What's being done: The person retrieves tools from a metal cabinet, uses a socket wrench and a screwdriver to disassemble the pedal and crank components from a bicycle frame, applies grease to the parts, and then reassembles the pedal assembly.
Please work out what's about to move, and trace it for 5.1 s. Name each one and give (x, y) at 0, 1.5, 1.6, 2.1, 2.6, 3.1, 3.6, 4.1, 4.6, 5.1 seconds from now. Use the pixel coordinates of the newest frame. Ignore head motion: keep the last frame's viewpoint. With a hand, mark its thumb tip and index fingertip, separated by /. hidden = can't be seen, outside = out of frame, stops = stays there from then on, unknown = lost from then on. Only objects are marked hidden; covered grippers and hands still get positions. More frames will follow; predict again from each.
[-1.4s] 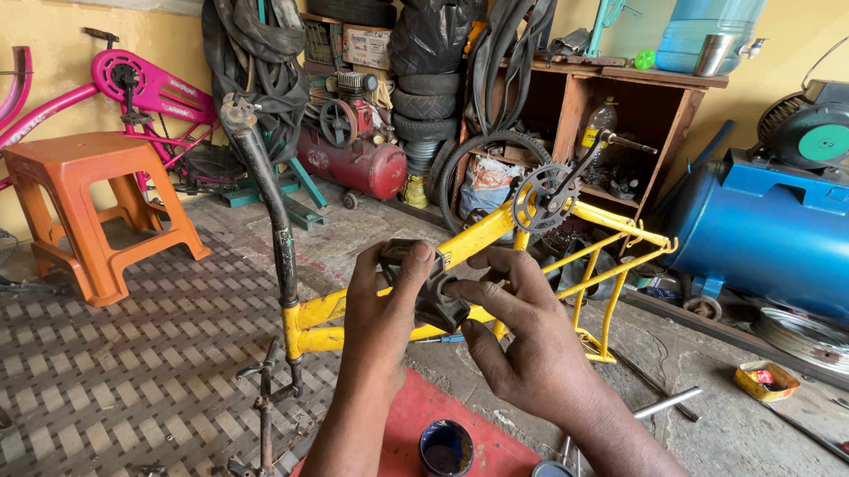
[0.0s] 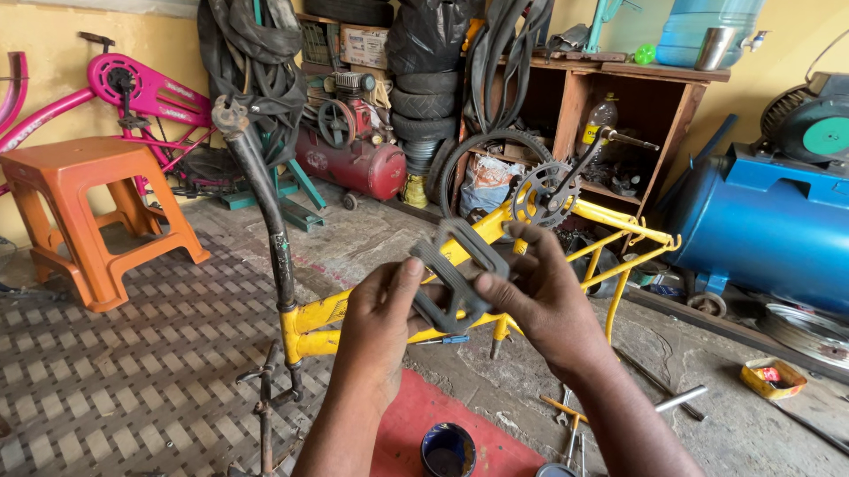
black bicycle pedal: (458, 276) (418, 321) (425, 327) (416, 327) (434, 310) (434, 289) (427, 282) (422, 286) (418, 283) (426, 283)
left hand: (419, 268)/(433, 281) (416, 338)/(405, 315) (424, 347)/(412, 328) (416, 343)/(407, 334) (435, 324)/(416, 296) (420, 310)/(421, 275) (418, 316)/(413, 271) (417, 316)/(405, 276) (416, 309)/(409, 275) (411, 306)/(411, 276)
right hand: (489, 277)/(513, 232) outside/(458, 475) outside outside (494, 326)/(493, 304) (484, 331)/(475, 277) (474, 348)/(464, 265) (465, 363)/(456, 276) (460, 354)/(450, 289) (463, 352)/(446, 290)

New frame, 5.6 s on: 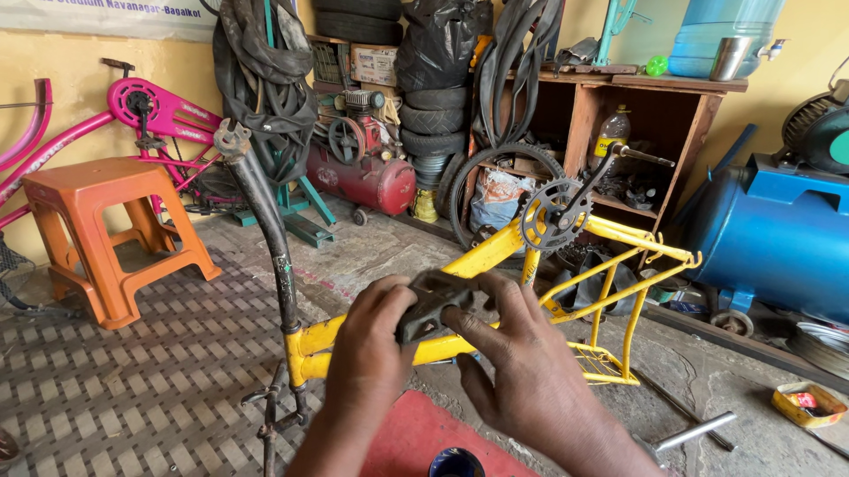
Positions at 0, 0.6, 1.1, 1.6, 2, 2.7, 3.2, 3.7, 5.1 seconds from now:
black bicycle pedal: (440, 305) (443, 295) (451, 300) (460, 301) (455, 294) stops
left hand: (402, 324)/(410, 290) (445, 290)/(415, 262) (468, 351)/(429, 269) (455, 332)/(442, 282) (438, 325)/(434, 277) (426, 325)/(421, 276) stops
right hand: (472, 361)/(450, 309) (469, 337)/(467, 307) (467, 335)/(472, 302) (480, 335)/(485, 319) (479, 335)/(487, 300) (487, 325)/(495, 297) (485, 338)/(479, 312) (488, 334)/(483, 307) (498, 349)/(480, 297)

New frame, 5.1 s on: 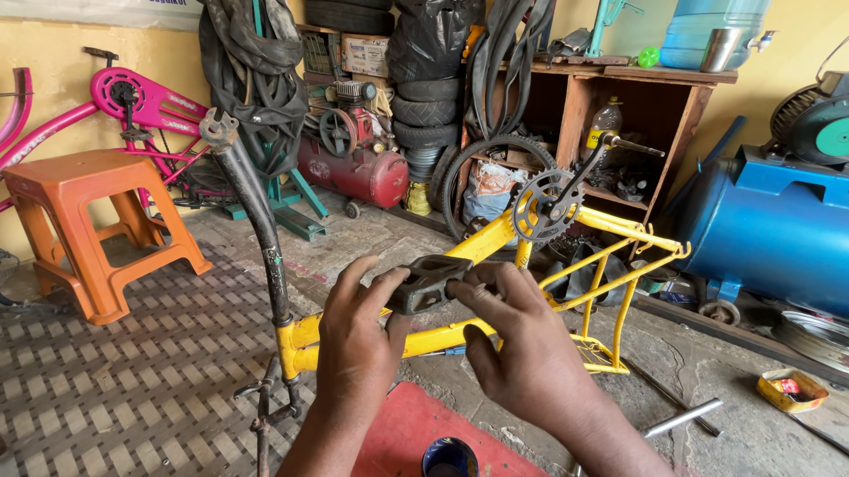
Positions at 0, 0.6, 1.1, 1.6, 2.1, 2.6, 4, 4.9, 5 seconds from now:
black bicycle pedal: (430, 284) (450, 276) (447, 303) (436, 298) (415, 284) (459, 331) (368, 331) (361, 382) (347, 415)
round grey-blue grease tub lid: hidden hidden hidden hidden outside outside (409, 425) (399, 457) (398, 464)
left hand: (403, 320)/(399, 267) (445, 339)/(408, 250) (474, 354)/(424, 256) (434, 319)/(419, 283) (433, 301)/(397, 271) (460, 344)/(441, 328) (372, 347)/(351, 348) (354, 391)/(338, 386) (338, 419)/(323, 414)
right hand: (475, 339)/(456, 287) (480, 310)/(484, 283) (486, 342)/(468, 317) (483, 337)/(466, 296) (470, 323)/(458, 285) (528, 405)/(546, 391) (402, 462)/(424, 405) outside/(406, 432) outside/(411, 428)

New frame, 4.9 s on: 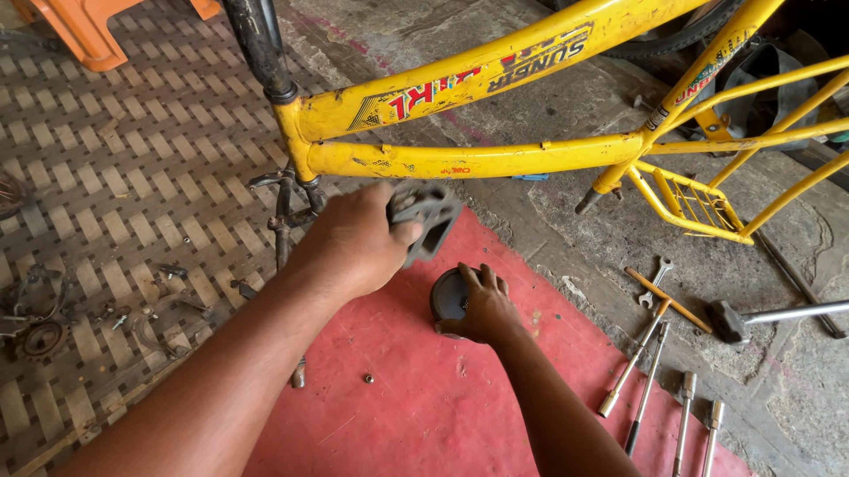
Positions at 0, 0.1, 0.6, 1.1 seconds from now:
black bicycle pedal: (423, 216) (398, 249) (366, 326) (6, 94)
left hand: (412, 229)/(387, 216) (386, 255)/(365, 243) (354, 317)/(353, 301) outside
right hand: (443, 334)/(464, 264) (442, 321)/(471, 262) (439, 284)/(462, 276) (18, 128)/(24, 76)

